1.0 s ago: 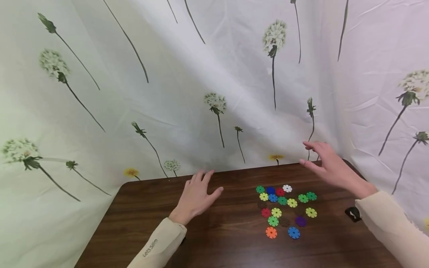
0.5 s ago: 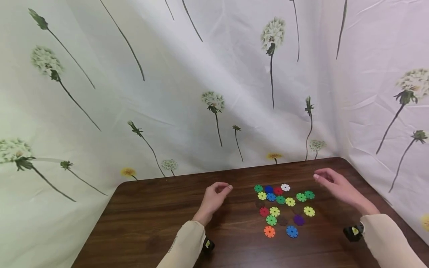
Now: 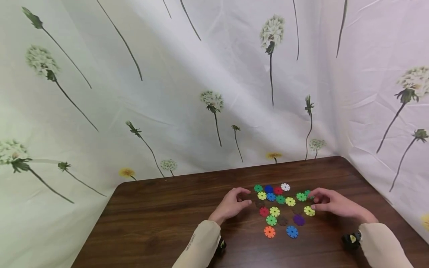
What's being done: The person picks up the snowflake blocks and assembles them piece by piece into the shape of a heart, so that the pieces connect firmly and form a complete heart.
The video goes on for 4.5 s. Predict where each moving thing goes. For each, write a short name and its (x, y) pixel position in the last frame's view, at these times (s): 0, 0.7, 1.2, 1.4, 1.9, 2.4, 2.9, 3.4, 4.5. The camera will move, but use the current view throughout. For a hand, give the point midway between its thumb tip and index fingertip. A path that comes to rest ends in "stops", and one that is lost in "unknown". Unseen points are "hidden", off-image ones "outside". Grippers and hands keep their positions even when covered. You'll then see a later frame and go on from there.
brown snowflake block: (260, 204) (260, 204) (259, 205) (259, 206) (256, 208) (254, 209) (252, 208) (244, 205) (218, 182)
yellow snowflake block: (309, 211) (309, 211) (309, 211) (309, 211) (309, 209) (309, 210) (310, 209) (310, 205) (274, 172)
left hand: (242, 198) (250, 203) (247, 208) (248, 207) (248, 211) (245, 212) (245, 211) (237, 206) (210, 182)
right hand: (301, 201) (300, 209) (299, 211) (299, 211) (299, 209) (300, 210) (301, 209) (301, 204) (265, 171)

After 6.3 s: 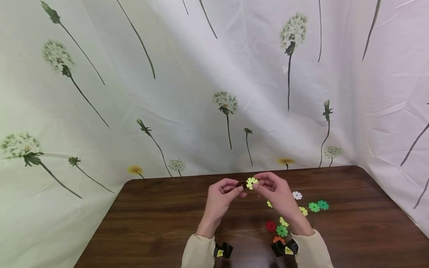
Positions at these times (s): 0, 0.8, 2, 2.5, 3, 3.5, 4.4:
brown snowflake block: (242, 185) (241, 186) (239, 184) (230, 179) stops
yellow snowflake block: (252, 183) (250, 185) (247, 183) (239, 179) stops
left hand: (233, 186) (232, 185) (231, 183) (222, 180) stops
right hand: (245, 182) (242, 183) (243, 183) (281, 172) (309, 178) (313, 201) (315, 204)

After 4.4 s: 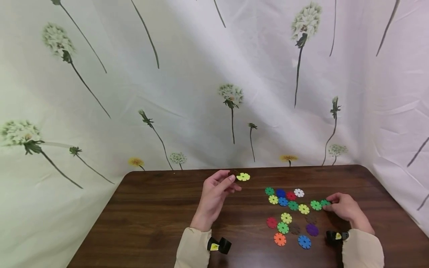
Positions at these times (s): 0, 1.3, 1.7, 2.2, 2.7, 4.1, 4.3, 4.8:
brown snowflake block: (234, 175) (234, 175) (237, 175) (240, 178) (242, 180) (241, 182) stops
yellow snowflake block: (243, 177) (240, 183) (240, 186) (240, 190) (243, 191) (241, 192) (240, 192) (243, 194)
dark green snowflake block: (325, 203) (329, 195) (307, 175) (275, 175) (262, 179) (253, 180) (252, 180) (252, 183)
left hand: (225, 176) (226, 176) (229, 175) (233, 177) (235, 179) (234, 180) (233, 180) (236, 182)
right hand: (317, 203) (321, 194) (299, 176) (268, 176) (255, 181) (245, 183) (244, 184) (244, 186)

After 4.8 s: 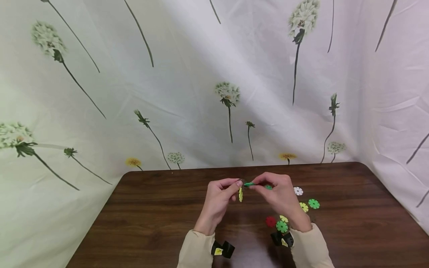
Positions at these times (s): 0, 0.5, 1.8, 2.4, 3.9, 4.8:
brown snowflake block: (241, 184) (243, 187) (236, 181) stops
yellow snowflake block: (241, 194) (247, 196) (243, 178) stops
dark green snowflake block: (249, 185) (250, 183) (231, 174) stops
light green snowflake block: (314, 203) (314, 203) (314, 203) (314, 203) (319, 197) (308, 173)
left hand: (234, 182) (236, 187) (229, 180) (228, 177) stops
right hand: (242, 186) (243, 183) (295, 168) (306, 195) (310, 196) (299, 172)

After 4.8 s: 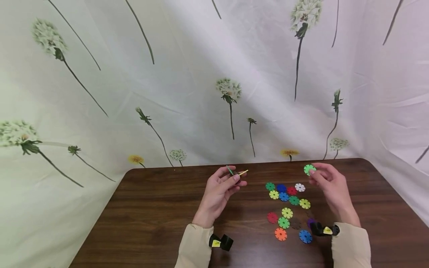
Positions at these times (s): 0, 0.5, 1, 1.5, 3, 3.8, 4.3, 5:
light green snowflake block: (310, 170) (283, 167) (268, 170) (261, 172) (255, 174) (254, 174) (255, 173) (256, 170)
left hand: (229, 173) (230, 173) (233, 175) (236, 177) (236, 180) stops
right hand: (301, 169) (276, 166) (260, 169) (254, 170) (246, 174) (246, 173) (248, 173) (252, 169)

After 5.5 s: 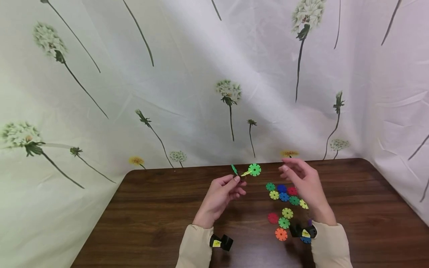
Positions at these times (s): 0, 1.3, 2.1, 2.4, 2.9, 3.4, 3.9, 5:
yellow snowflake block: (303, 204) (303, 204) (306, 204) (306, 204) (308, 201) (311, 199) (311, 188) (269, 181)
right hand: (275, 164) (298, 200) (296, 205) (297, 205) (299, 202) (302, 198) (301, 185) (261, 180)

